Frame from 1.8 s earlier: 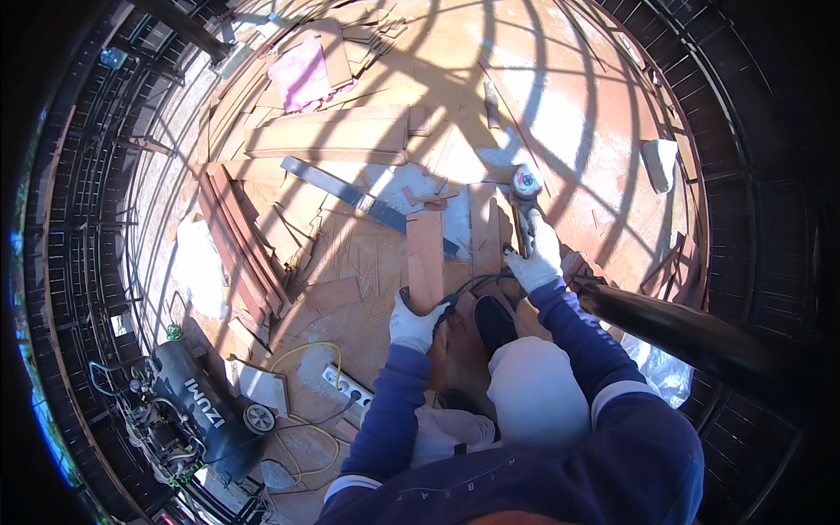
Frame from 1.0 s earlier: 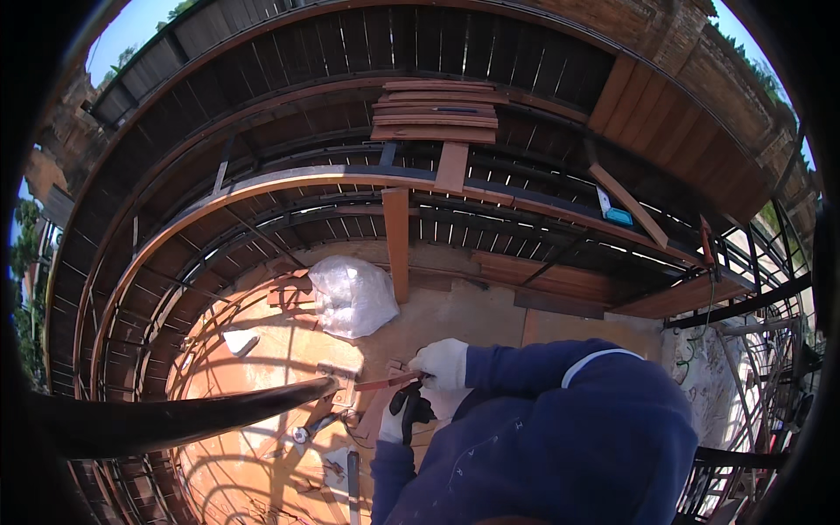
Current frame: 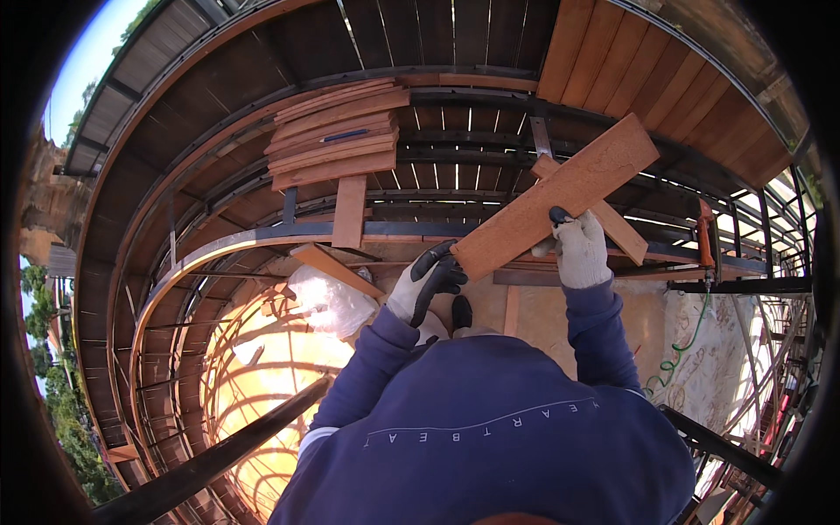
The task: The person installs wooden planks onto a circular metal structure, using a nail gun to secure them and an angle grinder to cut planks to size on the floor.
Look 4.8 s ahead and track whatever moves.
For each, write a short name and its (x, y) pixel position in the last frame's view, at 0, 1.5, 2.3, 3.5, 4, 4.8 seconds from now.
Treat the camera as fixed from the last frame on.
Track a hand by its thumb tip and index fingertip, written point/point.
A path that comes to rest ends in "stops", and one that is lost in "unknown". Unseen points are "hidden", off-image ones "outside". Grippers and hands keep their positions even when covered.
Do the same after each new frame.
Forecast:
light orange tapered wooden plank: (556, 196) (614, 183) (522, 31) (536, 34) (535, 35) (524, 36)
wooden board with metal fittings: (605, 219) (605, 219) (605, 219) (605, 219) (605, 219) (594, 200)
left hand: (448, 263)/(453, 248) (519, 171)/(519, 111) (528, 31)/(528, 25) (526, 7)/outside outside outside
right hand: (558, 223)/(550, 203) (569, 198)/(580, 181) (607, 254)/(626, 238) (622, 250)/(638, 235) (611, 238)/(628, 224) (597, 228)/(606, 195)

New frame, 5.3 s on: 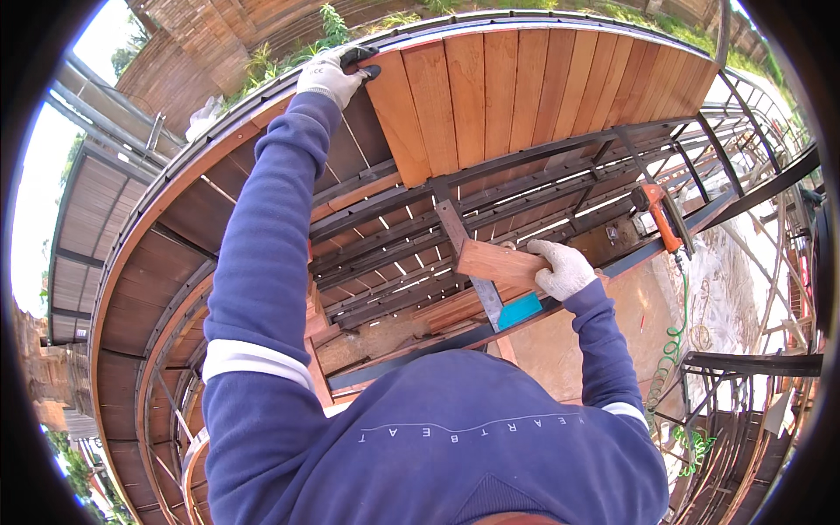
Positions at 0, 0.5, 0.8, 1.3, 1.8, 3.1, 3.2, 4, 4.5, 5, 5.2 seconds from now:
wooden board with metal fittings: (514, 268) (554, 260) (559, 182) (434, 99) (429, 93) (420, 89) (420, 89) (423, 92) (423, 97) (416, 95) (410, 83)
left hand: (377, 69)/(371, 51) (374, 69)/(373, 50) (381, 71)/(375, 53) (386, 72)/(379, 55) (389, 72)/(386, 54) (390, 77)/(380, 53) (389, 80)/(379, 52) (386, 84)/(387, 47) (385, 90)/(387, 46) (380, 108)/(385, 46) (377, 111)/(379, 48)
right hand: (544, 273)/(536, 244) (556, 278)/(542, 227) (531, 207)/(531, 177) (437, 113)/(443, 103) (431, 110)/(442, 96) (429, 110)/(440, 96) (429, 111)/(440, 96) (429, 126)/(446, 113) (430, 147)/(440, 140) (443, 167)/(456, 148) (420, 209)/(429, 203)

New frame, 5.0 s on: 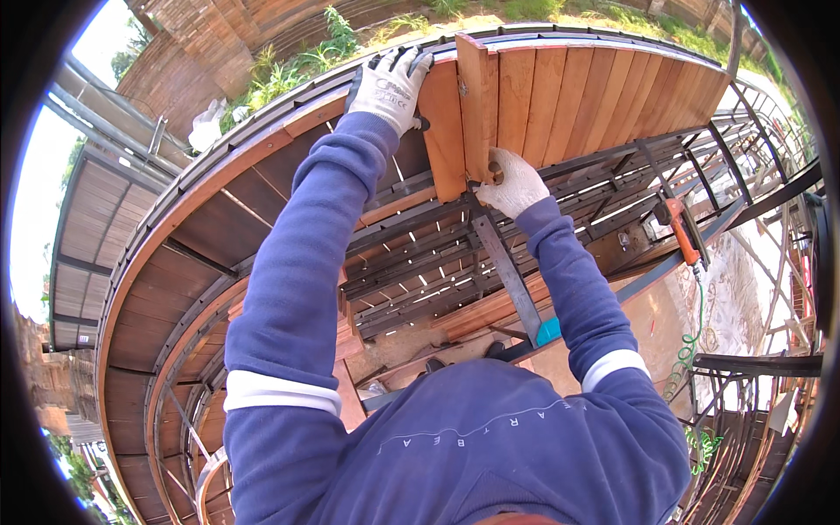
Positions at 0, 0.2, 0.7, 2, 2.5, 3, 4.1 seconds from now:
light orange tapered wooden plank: (442, 131) (438, 131) (445, 119) (440, 129) (439, 132) (433, 117) (432, 127)
orange nail gun: (682, 230) (682, 230) (682, 230) (679, 239) (670, 327) (494, 158) (468, 132)
left hand: (418, 121)/(424, 54) (415, 123)/(418, 56) (415, 125)/(420, 59) (409, 124)/(409, 56) (416, 121)/(404, 51) stops
right hand: (482, 184)/(493, 163) (461, 228)/(469, 222) (400, 204)/(405, 202) (678, 259)/(686, 244) (632, 360)/(656, 319) (457, 197)/(464, 201) (445, 167)/(452, 166)

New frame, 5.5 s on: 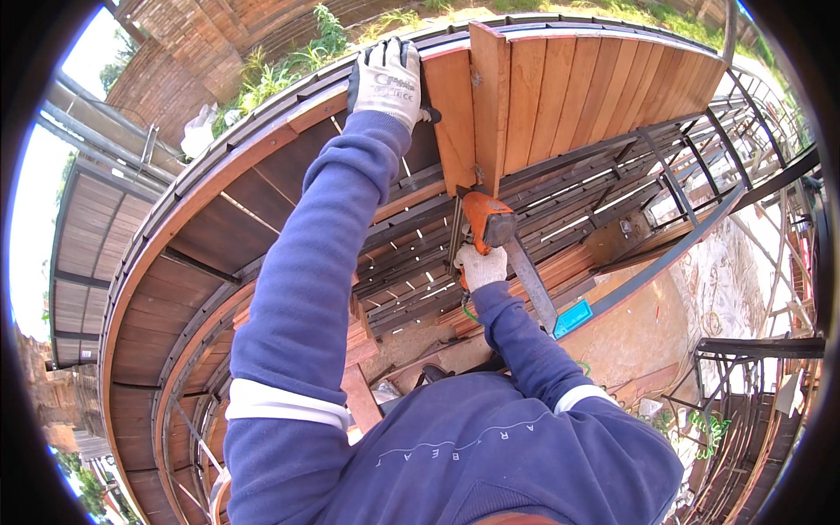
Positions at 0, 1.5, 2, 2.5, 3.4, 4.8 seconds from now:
wooden board with metal fittings: (490, 108) (490, 108) (490, 108) (490, 108) (477, 108) (388, 361)
orange nail gun: (482, 228) (648, 259) (627, 266) (630, 267) (641, 277) (641, 277)
left hand: (426, 115)/(405, 43) (405, 111)/(385, 38) (398, 112)/(375, 39) (403, 109)/(379, 38) (488, 107)/(456, 121) (357, 359)/(347, 338)
right hand: (463, 252)/(465, 250) (645, 278)/(658, 245) (615, 285)/(632, 250) (627, 295)/(641, 262) (609, 312)/(640, 279) (515, 386)/(496, 354)

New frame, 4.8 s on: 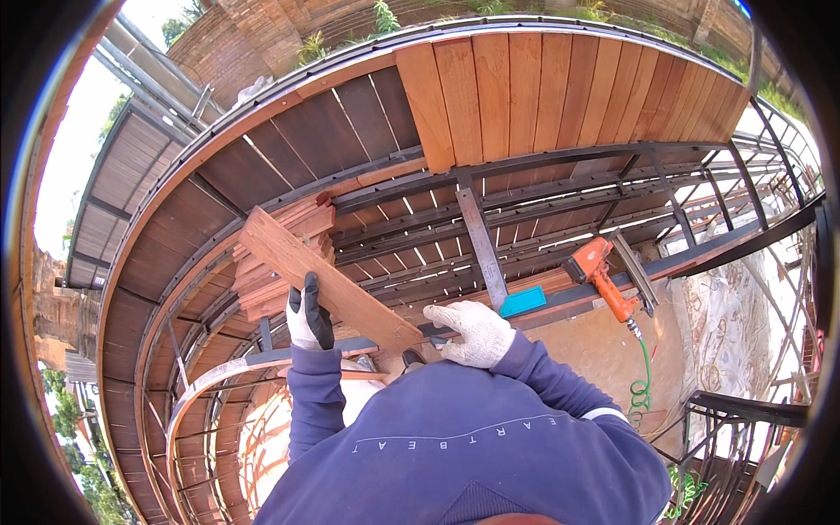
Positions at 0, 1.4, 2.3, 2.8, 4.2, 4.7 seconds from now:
wooden board with metal fittings: (328, 282) (310, 328) (323, 331) stops
dark reddish wooden plank: hidden (254, 233) (254, 233) (291, 202) (388, 116) (398, 113)
left hand: (307, 278)/(309, 264) (282, 335)/(287, 329) (274, 230)/(270, 218) (287, 205)/(287, 194) (377, 117)/(379, 107) (383, 110)/(372, 104)
right hand: (445, 347)/(432, 310) (428, 311)/(434, 288) (427, 307)/(437, 288) (425, 306)/(436, 301) (416, 317)/(428, 307) (419, 315)/(431, 310)

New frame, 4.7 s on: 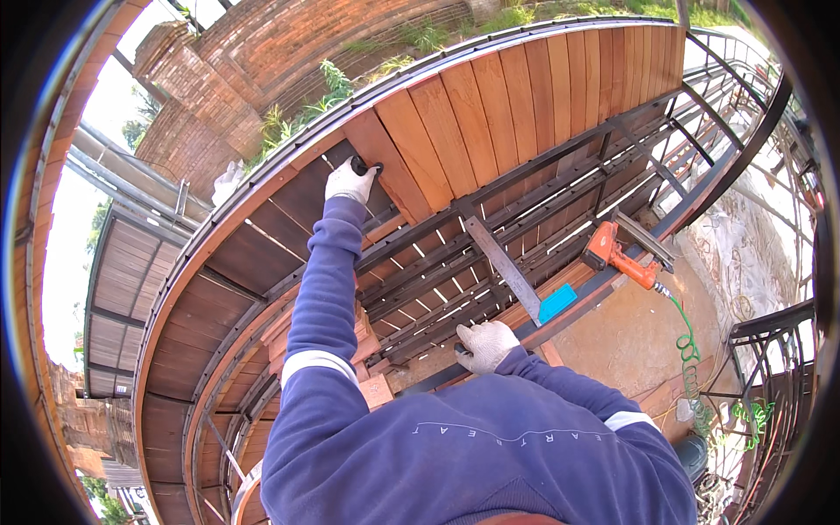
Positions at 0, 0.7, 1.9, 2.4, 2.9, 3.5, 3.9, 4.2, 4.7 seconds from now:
wooden board with metal fittings: (374, 392) (374, 392) (317, 423) (417, 365) (492, 191) (430, 137) (434, 136) (437, 138) (436, 146)
dark reddish wooden plank: (387, 167) (384, 166) (379, 171) (389, 165) (383, 167) (366, 170) stops
left hand: (368, 168)/(355, 165) (350, 129)/(338, 115) (336, 129)/(328, 119) (334, 133)/(330, 121) (344, 130)/(344, 123) (358, 125)/(350, 122) (358, 124)/(350, 119) (360, 127)/(351, 119) (363, 153)/(347, 111)
right hand: (462, 350)/(471, 342) (460, 350)/(469, 341) (354, 417)/(344, 403) (469, 381)/(434, 358) (472, 235)/(469, 215) (415, 169)/(421, 154) (416, 171)/(423, 161) (415, 172)/(426, 160) (419, 178)/(430, 169)

